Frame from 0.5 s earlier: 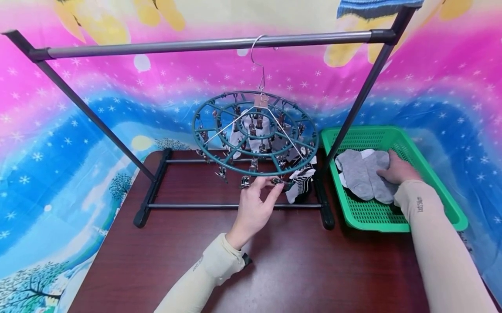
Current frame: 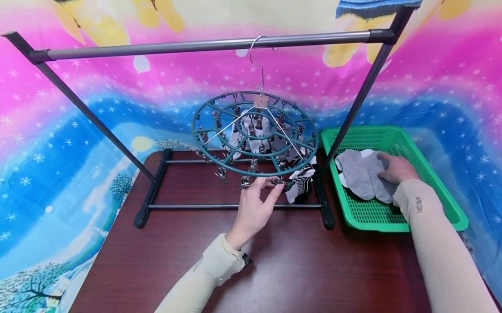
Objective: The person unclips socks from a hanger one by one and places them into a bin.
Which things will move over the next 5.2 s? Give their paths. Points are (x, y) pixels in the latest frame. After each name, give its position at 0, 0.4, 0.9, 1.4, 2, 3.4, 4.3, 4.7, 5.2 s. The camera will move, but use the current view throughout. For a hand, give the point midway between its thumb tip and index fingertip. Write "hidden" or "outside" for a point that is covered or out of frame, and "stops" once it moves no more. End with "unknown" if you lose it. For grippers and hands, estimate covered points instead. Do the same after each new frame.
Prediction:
round green clip hanger: (255, 133) (255, 134) (255, 133) (256, 133) (255, 135) (260, 135) (262, 137) (265, 135) (268, 138)
left hand: (283, 183) (284, 183) (285, 184) (286, 185) (287, 190) (204, 149) (218, 162) (219, 152) (234, 165)
right hand: (383, 164) (379, 165) (379, 165) (380, 163) (384, 161) (363, 149) (306, 169) (321, 152) (310, 162)

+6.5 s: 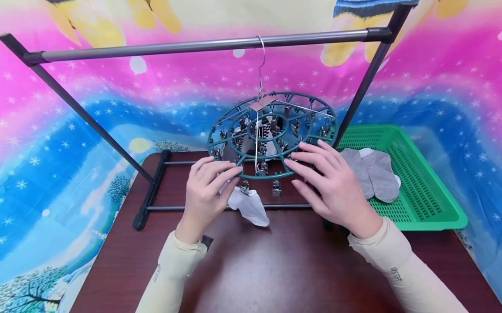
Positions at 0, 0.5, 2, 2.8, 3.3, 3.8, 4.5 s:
white ankle sock: (250, 206) (250, 206) (250, 206) (305, 197) (319, 209) (332, 218) (330, 218)
left hand: (241, 172) (229, 160) (245, 171) (250, 176) (300, 208) (309, 186) (311, 179)
right hand: (295, 170) (314, 156) (322, 153) (305, 187) (312, 199) (317, 207) (315, 210)

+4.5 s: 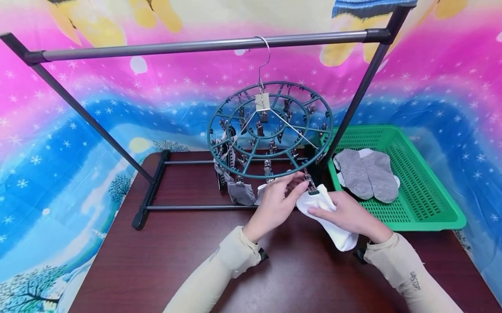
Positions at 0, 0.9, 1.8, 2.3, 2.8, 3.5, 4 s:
white ankle sock: (329, 219) (329, 220) (348, 210) (368, 178) (376, 162) (361, 151) (352, 146)
left hand: (311, 180) (314, 181) (308, 180) (294, 188) (231, 158) (230, 162) (233, 165)
right hand: (314, 210) (314, 211) (338, 201) (364, 165) (376, 144) (374, 135) (370, 133)

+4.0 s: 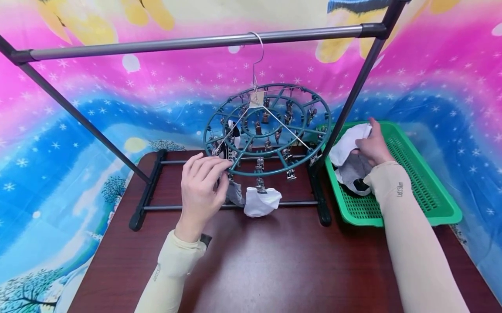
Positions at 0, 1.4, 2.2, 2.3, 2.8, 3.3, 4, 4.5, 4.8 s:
white ankle sock: (349, 143) (356, 156) stops
white ankle sock: (261, 202) (261, 202) (261, 202) (261, 202) (261, 202) (301, 206) (337, 211) stops
left hand: (230, 165) (233, 169) (237, 171) (238, 171) (254, 178) (258, 181) (284, 200) (303, 180) (306, 176)
right hand: (367, 130) (381, 158) (360, 143) (350, 151) (298, 189) (303, 196) (321, 192) stops

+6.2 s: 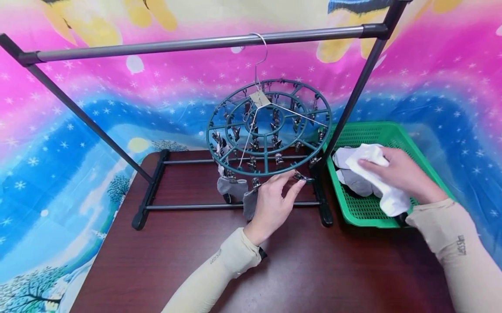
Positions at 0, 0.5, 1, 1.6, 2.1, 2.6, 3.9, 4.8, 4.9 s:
white ankle sock: (379, 180) (368, 182) (363, 182) (370, 177) (370, 179) (370, 179) (373, 182) stops
left hand: (303, 177) (304, 179) (304, 179) (303, 179) (302, 178) (302, 180) (223, 154) (233, 163) (235, 164)
right hand: (363, 163) (354, 171) (366, 179) (378, 170) (381, 169) (383, 173) (376, 166) (318, 190) (307, 197)

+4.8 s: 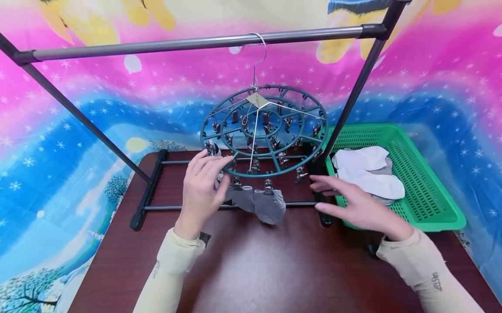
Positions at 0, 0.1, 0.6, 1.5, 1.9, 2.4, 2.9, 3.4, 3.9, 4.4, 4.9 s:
gray ankle sock: (269, 206) (269, 206) (285, 212) (322, 214) (324, 211) (325, 212) (325, 213) (325, 214) (327, 216) (353, 195) (364, 166)
left hand: (231, 163) (234, 165) (246, 172) (275, 193) (291, 185) (298, 183) (302, 182) (302, 181) (297, 178) stops
right hand: (316, 191) (306, 197) (287, 210) (314, 201) (317, 201) (316, 202) (316, 204) (316, 204) (322, 210) (356, 186) (366, 149)

